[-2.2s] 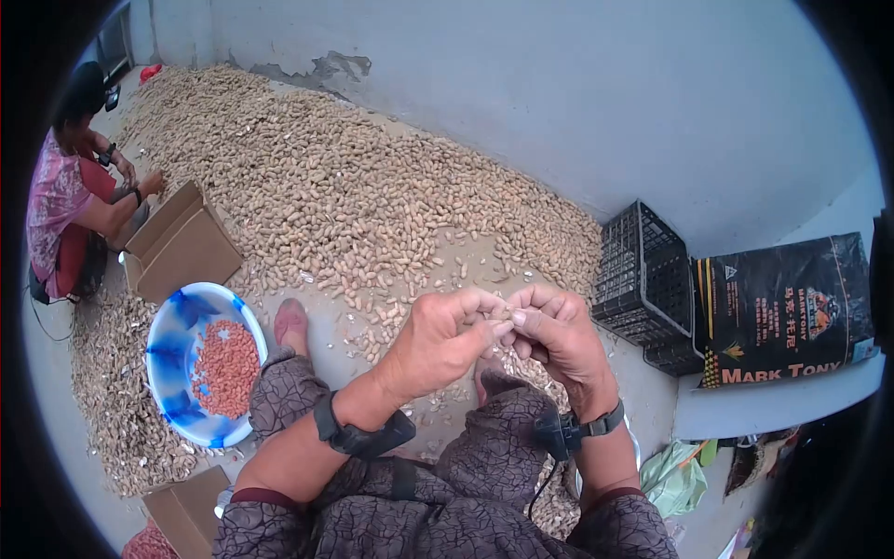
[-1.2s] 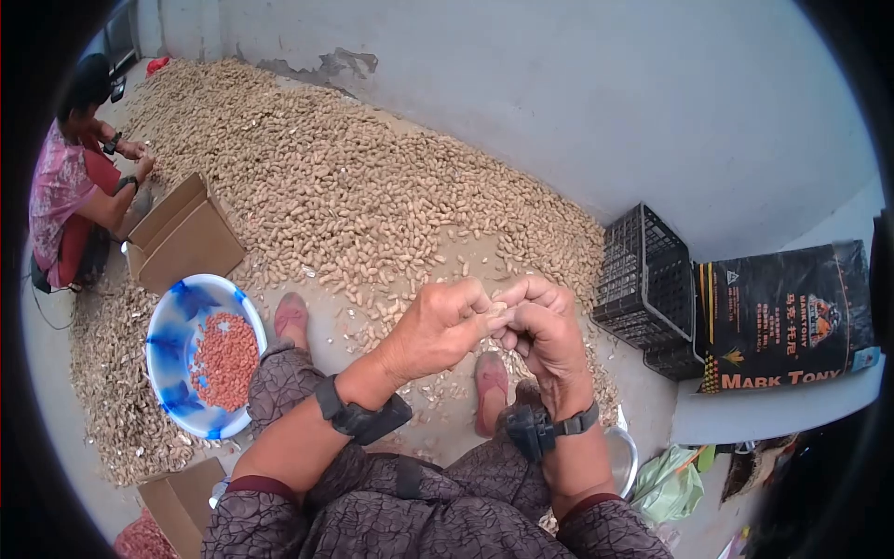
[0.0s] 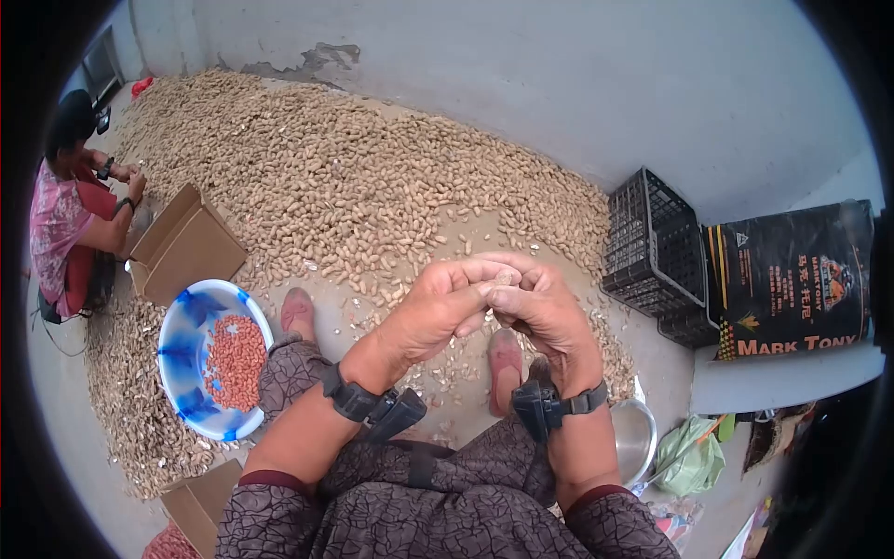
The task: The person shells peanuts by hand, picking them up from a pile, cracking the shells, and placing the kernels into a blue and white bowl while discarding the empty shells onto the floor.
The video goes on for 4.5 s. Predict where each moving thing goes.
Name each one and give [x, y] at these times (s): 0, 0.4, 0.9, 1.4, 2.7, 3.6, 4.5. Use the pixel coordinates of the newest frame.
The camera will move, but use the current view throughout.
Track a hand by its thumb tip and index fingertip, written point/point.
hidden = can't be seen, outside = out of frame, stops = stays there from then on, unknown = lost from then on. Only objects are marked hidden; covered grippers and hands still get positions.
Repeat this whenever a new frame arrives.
peanut pod: [501, 281] [496, 279] [489, 276] [482, 274] hidden hidden hidden
left hand: [501, 283]/[522, 278] [498, 303]/[520, 280] [496, 280]/[518, 260] [473, 286]/[479, 256] [447, 257]/[447, 254] [385, 291]/[387, 291] [365, 292]/[367, 289]
right hand: [493, 290]/[478, 263] [487, 284]/[462, 272] [496, 265]/[460, 263] [500, 264]/[484, 258] [487, 325]/[486, 330] [478, 365]/[480, 362] [459, 321]/[461, 329]

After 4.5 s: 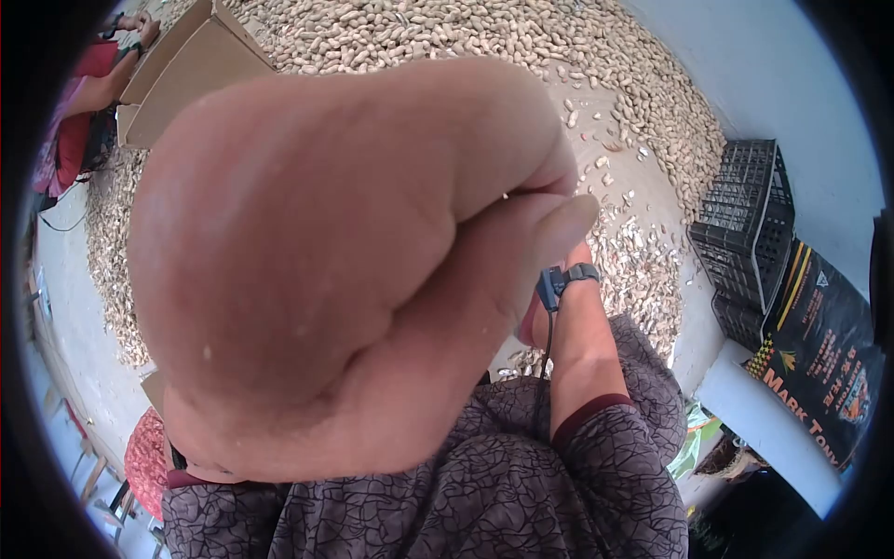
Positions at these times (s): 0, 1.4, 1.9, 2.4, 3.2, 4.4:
peanut pod: hidden hidden [624, 183] [678, 259] hidden hidden
left hand: [529, 203]/[529, 189] [586, 193]/[577, 193] [571, 175]/[556, 192] [685, 272]/[673, 281] [692, 378]/[719, 330] [663, 230]/[655, 230]
right hand: [537, 206]/[536, 216] [541, 242]/[539, 243] [620, 195]/[609, 178] [657, 292]/[670, 189] [706, 342]/[687, 251] [591, 210]/[591, 223]

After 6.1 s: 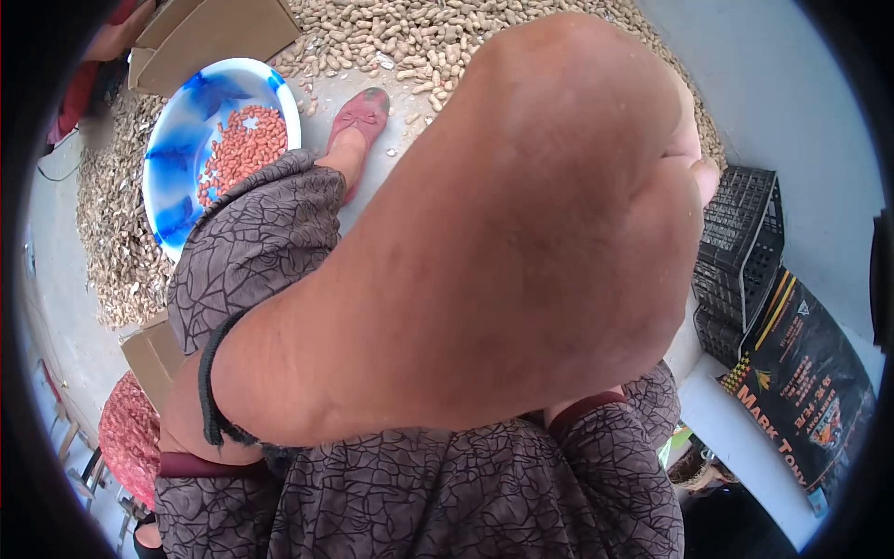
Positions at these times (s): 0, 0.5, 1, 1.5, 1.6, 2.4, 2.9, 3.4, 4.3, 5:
peanut pod: hidden hidden hidden [614, 186] [638, 197] [713, 260] [736, 272] [742, 289] [739, 254] [736, 260]
handful of peanuts: hidden hidden hidden [622, 220] [648, 234] [713, 337] [738, 341] [742, 324] [746, 296] [743, 290]
right hand: [565, 185]/[559, 184] [544, 253]/[551, 251] [535, 242]/[544, 244] [633, 178]/[612, 160] [658, 184]/[632, 158] [741, 283]/[711, 262] [756, 291]/[743, 273] [763, 306]/[755, 296] [759, 252]/[754, 252] [747, 258]/[751, 257]

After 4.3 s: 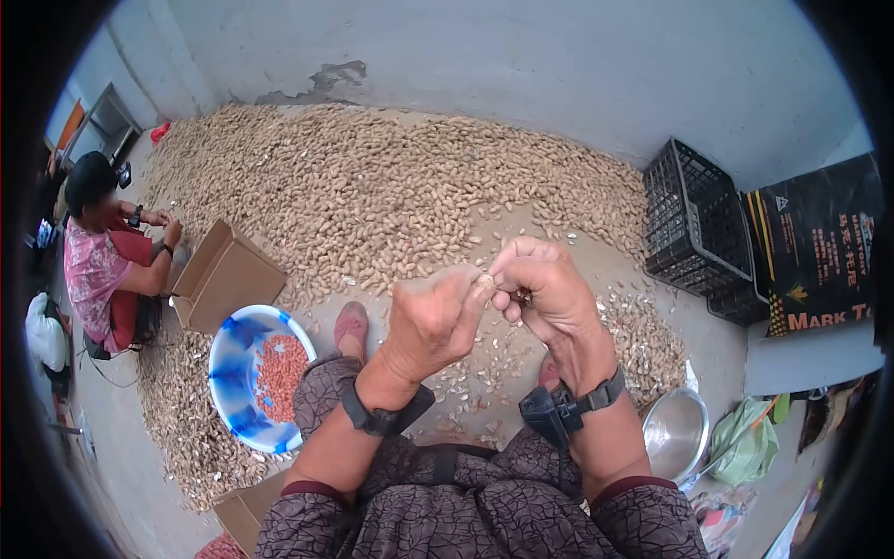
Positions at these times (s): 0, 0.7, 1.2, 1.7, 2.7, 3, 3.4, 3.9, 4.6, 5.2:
peanut pod: [483, 284] [498, 285] [505, 253] [490, 288] [481, 245] [488, 244] [488, 245] [467, 272] [476, 252] [459, 256]
handful of peanuts: [521, 296] [531, 292] hidden hidden hidden hidden hidden hidden hidden [496, 292]
left hand: [479, 290]/[476, 281] [491, 281]/[492, 276] [474, 242]/[485, 278] [486, 241]/[503, 266] [467, 255]/[484, 238] [474, 257]/[486, 239] [480, 259]/[498, 251] [436, 237]/[481, 255] [474, 260]/[485, 240] [471, 269]/[477, 245]
right hand: [502, 268]/[497, 272] [515, 274]/[512, 272] [531, 260]/[525, 256] [518, 266]/[511, 263] [504, 249]/[497, 253] [502, 247]/[497, 251] [499, 254]/[488, 240] [484, 269]/[478, 261] [490, 245]/[484, 248] [479, 243]/[479, 247]

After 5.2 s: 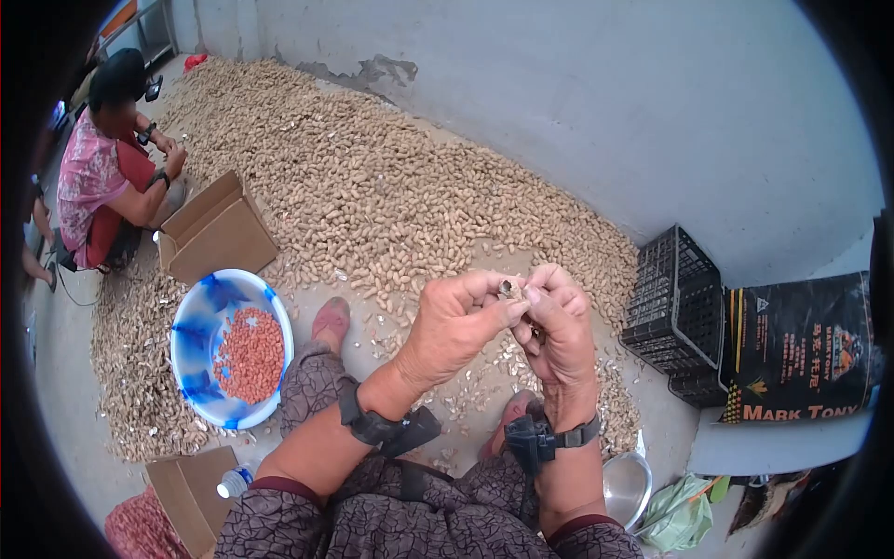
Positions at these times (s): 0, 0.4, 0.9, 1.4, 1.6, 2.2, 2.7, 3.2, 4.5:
peanut pod: [510, 291] [507, 287] [523, 299] [513, 290] [507, 306] [514, 304] [513, 298] [514, 279] [494, 274]
handful of peanuts: [536, 331] [533, 331] [549, 327] hidden hidden hidden hidden hidden [527, 303]
left hand: [520, 306]/[527, 285] [505, 301]/[493, 306] [502, 286]/[518, 292] [493, 290]/[511, 285] [495, 295]/[518, 287] [498, 298]/[520, 290] [493, 290]/[505, 285] [498, 282]/[516, 261] [487, 268]/[511, 263]
right hand: [535, 285]/[529, 288] [525, 288]/[509, 285] [543, 285]/[526, 289] [517, 306]/[518, 277] [517, 317]/[510, 290] [520, 318]/[516, 281] [513, 316]/[514, 285] [517, 295]/[516, 267] [544, 264]/[513, 273]

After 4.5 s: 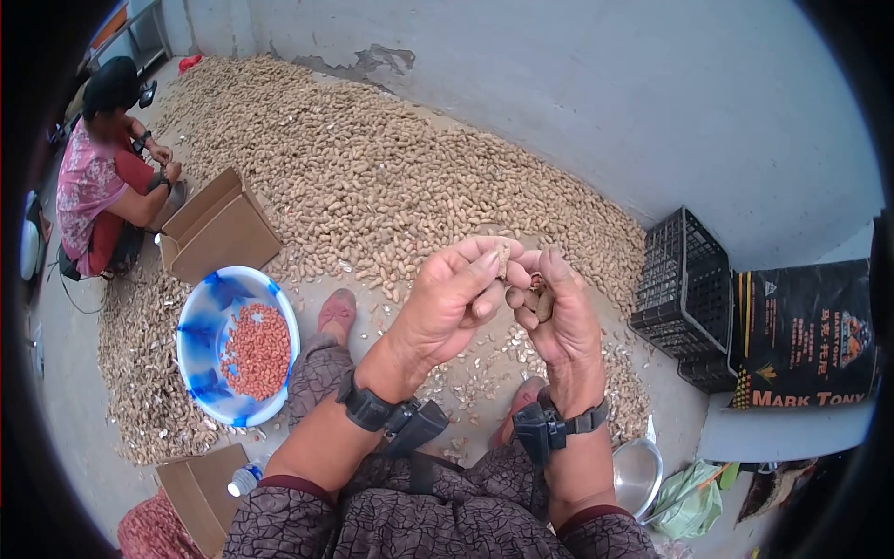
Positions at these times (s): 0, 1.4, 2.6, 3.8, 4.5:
peanut pod: [501, 260] hidden hidden [569, 261] hidden
handful of peanuts: [536, 289] hidden hidden hidden [591, 295]
left hand: [494, 253]/[518, 248] [528, 279]/[547, 284] [496, 251]/[518, 249] [520, 274]/[532, 279] [526, 265]/[545, 267]
right hand: [553, 248]/[521, 258] [531, 283]/[516, 271] [513, 251]/[510, 265] [583, 258]/[580, 267] [593, 250]/[563, 254]

